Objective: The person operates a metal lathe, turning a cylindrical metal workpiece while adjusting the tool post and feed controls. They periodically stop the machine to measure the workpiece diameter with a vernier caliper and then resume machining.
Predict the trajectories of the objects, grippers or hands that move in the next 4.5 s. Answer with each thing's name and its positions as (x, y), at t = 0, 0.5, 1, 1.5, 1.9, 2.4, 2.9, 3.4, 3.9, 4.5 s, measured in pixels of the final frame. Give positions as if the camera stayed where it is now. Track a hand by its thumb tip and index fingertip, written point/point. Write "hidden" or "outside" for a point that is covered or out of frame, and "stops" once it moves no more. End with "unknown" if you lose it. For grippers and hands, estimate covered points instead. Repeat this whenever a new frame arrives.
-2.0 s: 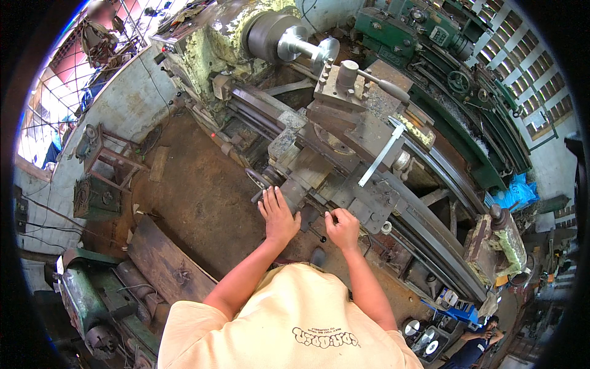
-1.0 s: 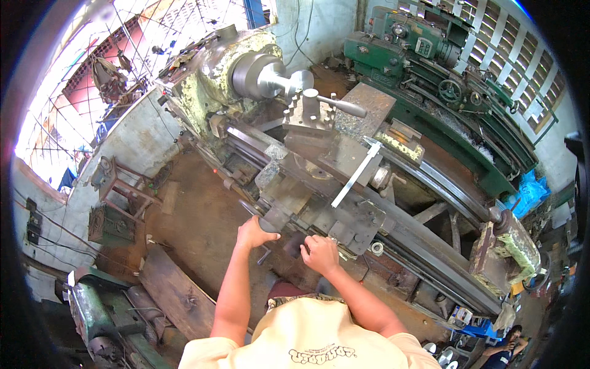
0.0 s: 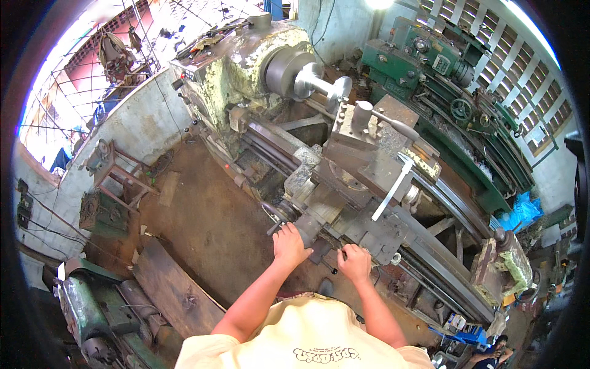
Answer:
left hand: (310, 251)/(286, 224) (302, 235)/(301, 235) (298, 237)/(298, 237) (303, 243)/(297, 237) (308, 245)/(299, 236) (311, 247)/(290, 231) (311, 248)/(289, 228) (303, 237)/(296, 234) (306, 242)/(296, 233) (310, 247)/(289, 229)

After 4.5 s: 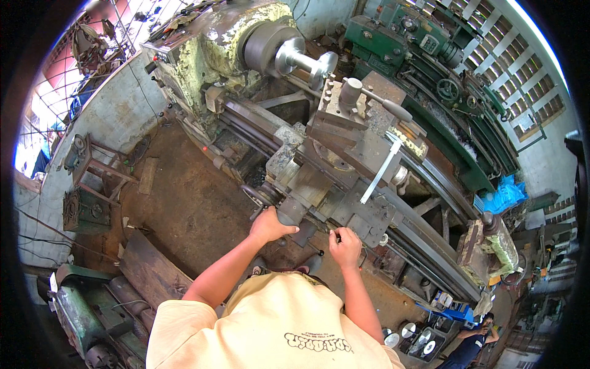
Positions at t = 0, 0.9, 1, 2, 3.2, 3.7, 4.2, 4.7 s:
left hand: (296, 231)/(273, 213) (283, 216)/(281, 216) (283, 216)/(280, 216) (293, 227)/(275, 214) (295, 230)/(273, 211) (287, 219)/(273, 212) (292, 225)/(279, 217) (294, 230)/(274, 217)

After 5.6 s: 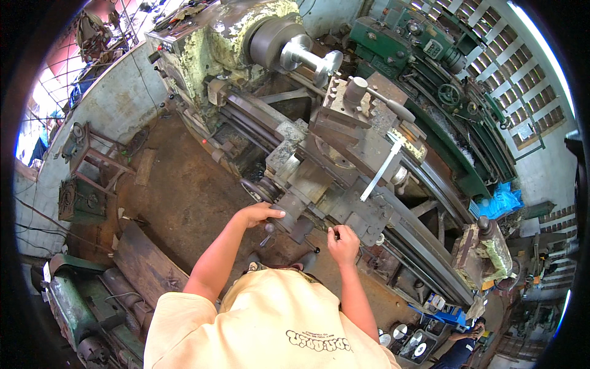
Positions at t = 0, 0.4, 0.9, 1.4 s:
left hand: (285, 213)/(278, 213) (287, 218)/(280, 212) (292, 224)/(276, 212) (294, 226)/(271, 209)

